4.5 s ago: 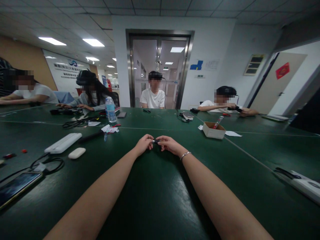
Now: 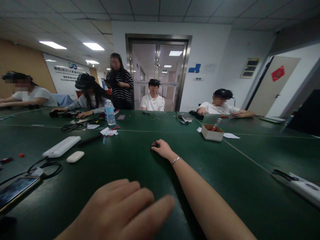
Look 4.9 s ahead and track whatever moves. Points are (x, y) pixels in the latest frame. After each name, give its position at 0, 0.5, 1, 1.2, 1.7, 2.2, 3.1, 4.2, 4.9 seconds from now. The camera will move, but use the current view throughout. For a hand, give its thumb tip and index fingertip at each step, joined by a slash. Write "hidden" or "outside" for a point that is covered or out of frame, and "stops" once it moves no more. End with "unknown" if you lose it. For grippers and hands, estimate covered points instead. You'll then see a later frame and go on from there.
right hand: (152, 147)/(153, 146) (152, 149)/(154, 147) (154, 146)/(153, 144) (154, 146)/(154, 143) (157, 145)/(155, 141) stops

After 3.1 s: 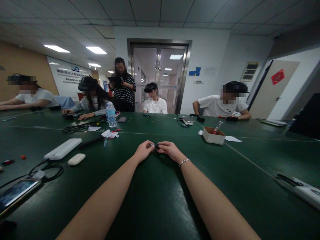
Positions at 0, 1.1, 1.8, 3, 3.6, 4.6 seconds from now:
left hand: (154, 146)/(154, 145) (153, 142)/(152, 150) (152, 141)/(150, 152) (154, 144)/(155, 144) stops

